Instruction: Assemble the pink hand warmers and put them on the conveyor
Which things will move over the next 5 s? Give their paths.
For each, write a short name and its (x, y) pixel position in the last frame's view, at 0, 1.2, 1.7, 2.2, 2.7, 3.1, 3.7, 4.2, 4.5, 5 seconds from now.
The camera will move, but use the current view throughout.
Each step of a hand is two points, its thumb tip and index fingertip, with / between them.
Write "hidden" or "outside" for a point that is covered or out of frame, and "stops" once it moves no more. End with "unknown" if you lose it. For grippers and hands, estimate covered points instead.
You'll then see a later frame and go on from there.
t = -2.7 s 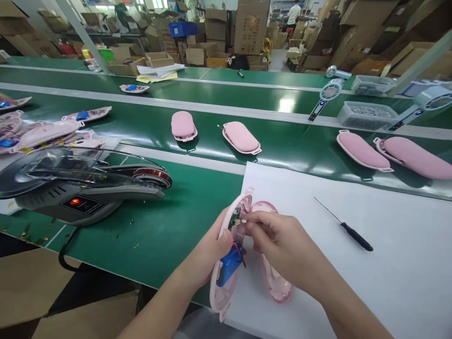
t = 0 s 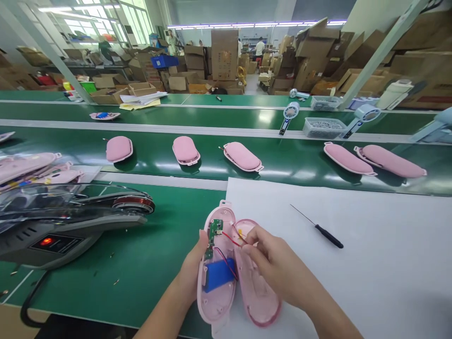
pink hand warmer: (236, 269) (251, 263) (252, 245) (251, 267) (252, 276) (249, 277) (247, 273) (249, 271) (238, 269) (238, 260)
right hand: (246, 244)/(251, 253) (250, 235)/(245, 242) (247, 242)/(246, 237) (251, 243)/(252, 249) (250, 241)/(249, 250) (252, 241)/(249, 255) (275, 263)/(279, 240) (282, 282)/(277, 256) (268, 279)/(258, 253) (259, 266)/(253, 241)

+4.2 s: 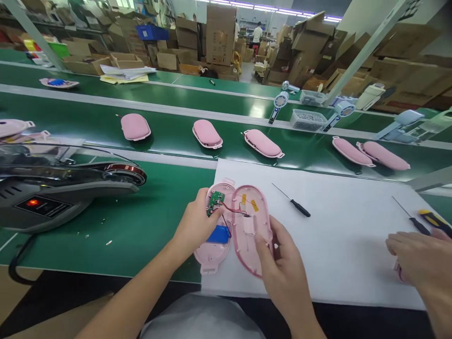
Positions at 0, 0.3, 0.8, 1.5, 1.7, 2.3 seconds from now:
pink hand warmer: (232, 229) (223, 226) (224, 220) (223, 224) (221, 227) (219, 227)
left hand: (220, 207)/(217, 199) (217, 208)/(214, 199) (216, 209)/(213, 200) (211, 209)/(223, 211) (212, 212)/(217, 193) (212, 213)/(219, 196)
right hand: (258, 232)/(256, 216) (248, 230)/(241, 212) (241, 222)/(237, 205) (232, 227)/(240, 210) (230, 235)/(237, 210) (225, 229)/(229, 206)

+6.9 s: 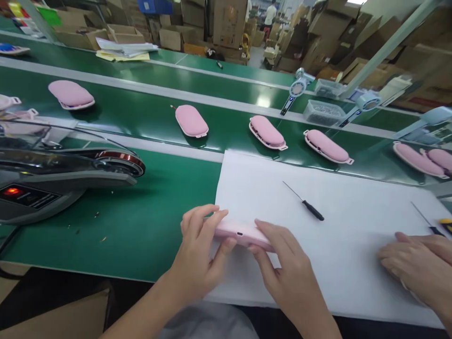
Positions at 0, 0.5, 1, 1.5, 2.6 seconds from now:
pink hand warmer: (242, 234) (244, 175) (246, 131) stops
pink hand warmer: (191, 121) (191, 121) (187, 115) (223, 240) (235, 250)
left hand: (224, 238)/(226, 218) (164, 198)/(164, 197) unknown

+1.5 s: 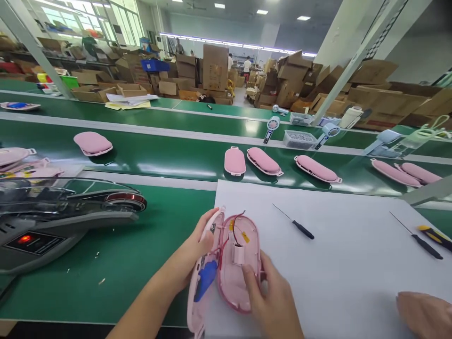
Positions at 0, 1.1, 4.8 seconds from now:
pink hand warmer: (222, 266) (232, 272) (238, 286)
right hand: (246, 263)/(245, 253) (235, 241)/(228, 252) (243, 245)/(241, 254)

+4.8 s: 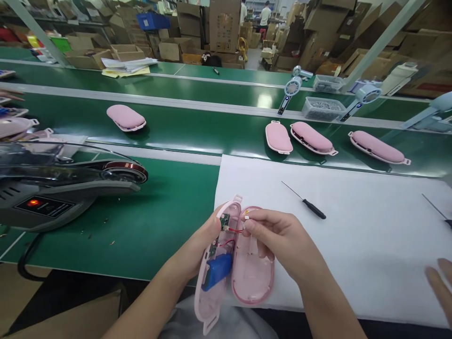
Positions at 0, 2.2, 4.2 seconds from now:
pink hand warmer: (234, 261) (243, 251) (243, 245)
left hand: (220, 215)/(239, 200) (211, 201)/(246, 210) (212, 203)/(245, 209)

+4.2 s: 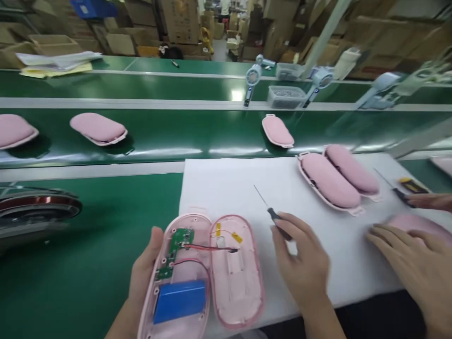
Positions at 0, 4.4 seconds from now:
pink hand warmer: (208, 275) outside

